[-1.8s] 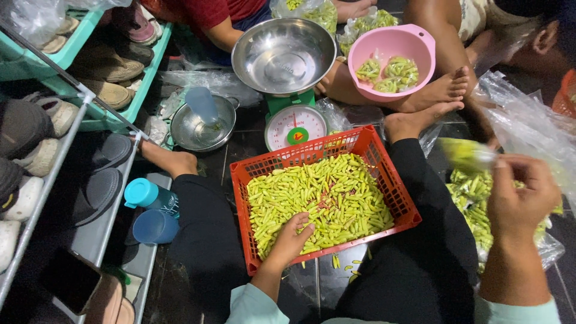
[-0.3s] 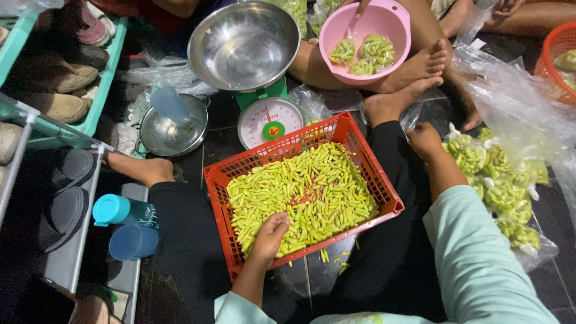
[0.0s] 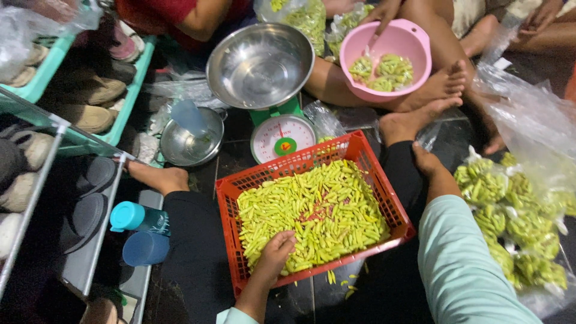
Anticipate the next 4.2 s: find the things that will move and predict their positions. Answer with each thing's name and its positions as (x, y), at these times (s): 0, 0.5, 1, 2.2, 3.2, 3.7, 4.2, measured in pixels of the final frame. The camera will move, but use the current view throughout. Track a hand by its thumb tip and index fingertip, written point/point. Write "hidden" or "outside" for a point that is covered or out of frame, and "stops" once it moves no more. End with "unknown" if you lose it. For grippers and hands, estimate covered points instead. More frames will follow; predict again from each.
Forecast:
clear plastic bag: (428, 137) (442, 137) (434, 110) (297, 217) (266, 219) (259, 219) (255, 218)
bunch of bagged green chilies: (384, 72) (384, 72) (384, 72) (384, 72) (384, 72) (384, 72) (278, 63)
left hand: (293, 239)/(295, 234) (295, 235)/(299, 231) (298, 237)/(297, 226) (284, 233)/(280, 236) (296, 240)/(287, 230) (281, 230)/(285, 230) (287, 231)/(289, 234)
right hand: (414, 140)/(417, 149) (437, 140)/(437, 148) (436, 120)/(442, 114) (281, 248)/(284, 244) (300, 219)/(303, 221) (256, 86)/(249, 59) (278, 85)/(264, 62)

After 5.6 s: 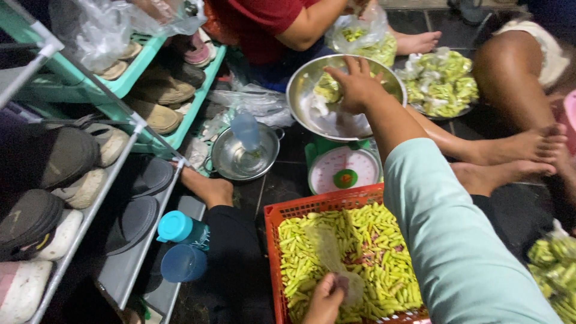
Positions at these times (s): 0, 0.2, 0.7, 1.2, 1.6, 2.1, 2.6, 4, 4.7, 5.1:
clear plastic bag: (333, 259) (334, 260) (327, 258) (327, 257) (327, 261) (322, 254) (320, 255) (328, 281) (331, 288) (327, 284)
bunch of bagged green chilies: (337, 92) (331, 92) (424, 107) outside outside outside outside hidden hidden hidden
small tied bag of green chilies: hidden hidden hidden (432, 184) (430, 181) (456, 186) hidden hidden hidden hidden
left hand: (344, 286)/(348, 279) (350, 286)/(352, 282) (336, 284)/(339, 282) (336, 283)/(338, 280) (333, 285)/(336, 289) (331, 286)/(327, 274) (327, 275)/(327, 271) (351, 303)/(342, 270) (348, 310)/(346, 275) (347, 305)/(338, 273)
right hand: (338, 114)/(323, 68) (337, 96)/(326, 79) (456, 106)/(455, 105) outside (418, 181)/(430, 175) (453, 201)/(453, 186) (409, 267)/(398, 242) (384, 175)/(373, 170) (393, 155)/(388, 151) (504, 229)/(526, 212)

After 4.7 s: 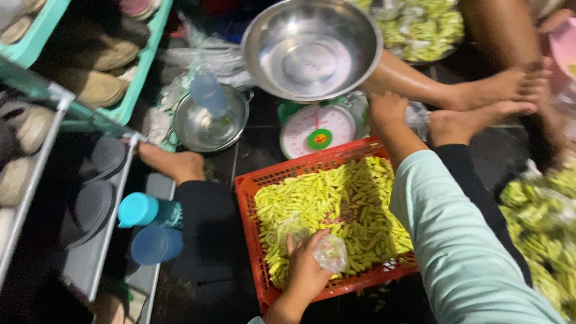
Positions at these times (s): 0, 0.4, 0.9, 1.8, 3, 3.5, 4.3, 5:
clear plastic bag: (317, 247) (313, 243) (304, 238) (304, 244) (303, 244) (302, 236) (308, 238) (306, 240)
left hand: (335, 264)/(331, 233) (333, 260)/(324, 231) (323, 243)/(300, 219) (318, 241)/(289, 225) (324, 249)/(289, 218) (324, 248)/(277, 216) (328, 250)/(289, 219) (318, 246)/(281, 221)
right hand: (375, 106)/(370, 101) (486, 172)/(508, 153) (431, 181)/(435, 172) (304, 227)/(304, 219) (308, 264)/(296, 252) (319, 240)/(302, 220) (321, 238)/(319, 221) (338, 238)/(329, 231)

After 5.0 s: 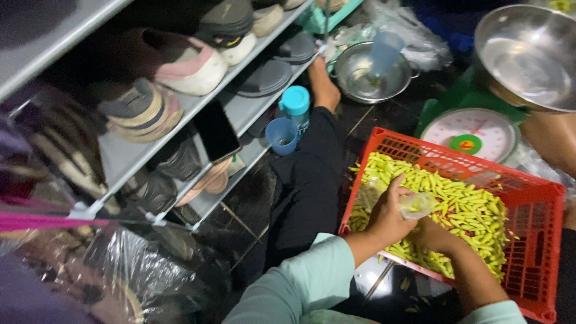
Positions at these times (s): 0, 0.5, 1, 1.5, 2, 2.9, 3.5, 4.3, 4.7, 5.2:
clear plastic bag: (409, 205) (400, 203) (400, 204) (398, 205) (397, 204) (396, 205) (417, 207) (375, 198) (380, 202) (397, 213)
black smartphone: (217, 131) (217, 131) (216, 114) (220, 114) (221, 117) (221, 117) (219, 131) stops
left hand: (414, 218)/(401, 176) (369, 171)/(352, 144) (231, 121)/(218, 128) (232, 118)/(215, 123) (237, 126)/(206, 120) (237, 127)/(207, 121) (402, 246)/(398, 189) (391, 214)/(388, 196) (392, 218)/(398, 196) (402, 227)/(414, 205)
right hand: (407, 233)/(402, 223) (404, 214)/(408, 208) (399, 217)/(408, 201) (398, 218)/(406, 202) (400, 218)/(406, 201) (399, 218)/(403, 204) (408, 216)/(415, 201) (383, 244)/(396, 225) (399, 252)/(402, 225) (407, 258)/(399, 239)

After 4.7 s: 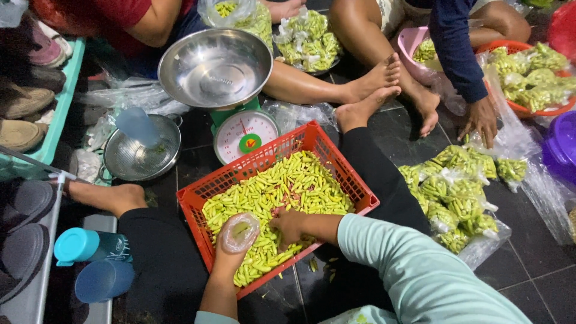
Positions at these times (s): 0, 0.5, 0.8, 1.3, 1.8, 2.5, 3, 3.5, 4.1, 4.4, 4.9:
clear plastic bag: (239, 232) (248, 234) (248, 229) (251, 221) (227, 221) (232, 232) (223, 231) (236, 230) (242, 226) (245, 221) (250, 214)
left hand: (258, 233)/(247, 215) (262, 238)/(253, 216) (261, 233)/(250, 212) (264, 227)/(254, 210) (244, 230)/(232, 208) (249, 229)/(202, 211) (241, 248)/(209, 223) (247, 235)/(235, 215) (253, 225)/(242, 213) (254, 222)/(244, 208) (265, 219)/(251, 206)
right hand: (282, 253)/(271, 229) (298, 244)/(285, 235) (284, 217)/(278, 200) (258, 226)/(244, 217) (240, 216)/(237, 211) (247, 222)/(243, 211) (238, 216)/(229, 213) (272, 254)/(266, 220) (290, 250)/(277, 230) (301, 235)/(288, 225) (257, 212)/(242, 206)

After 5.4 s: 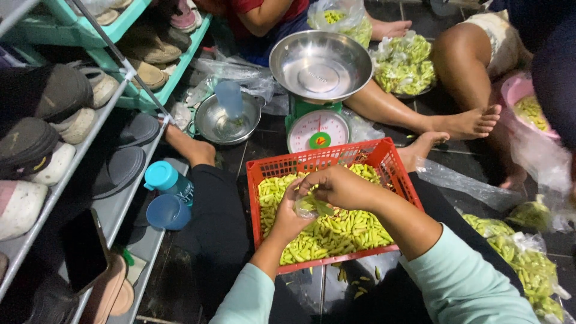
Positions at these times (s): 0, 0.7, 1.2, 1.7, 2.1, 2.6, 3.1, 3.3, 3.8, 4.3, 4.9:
clear plastic bag: (310, 205) (304, 208) (312, 214) (318, 215) (317, 213) (311, 211) (312, 182) (337, 116) (323, 89) (323, 89) (317, 91)
left hand: (320, 215)/(304, 181) (316, 216)/(295, 184) (323, 224)/(302, 186) (323, 223)/(304, 186) (324, 223)/(305, 187) (319, 221)/(298, 184) (315, 225)/(284, 180) (306, 216)/(284, 179) (314, 216)/(290, 183) (312, 226)/(300, 205) (312, 227)/(304, 209)
right hand: (311, 194)/(300, 195) (323, 186)/(318, 182) (321, 253)/(322, 232) (341, 244)/(340, 242) (328, 205)/(316, 198) (321, 199)/(313, 192) (326, 160)/(324, 163) (354, 36)/(360, 44) (364, 71)/(364, 56) (351, 202)/(351, 203) (312, 123)/(315, 79)

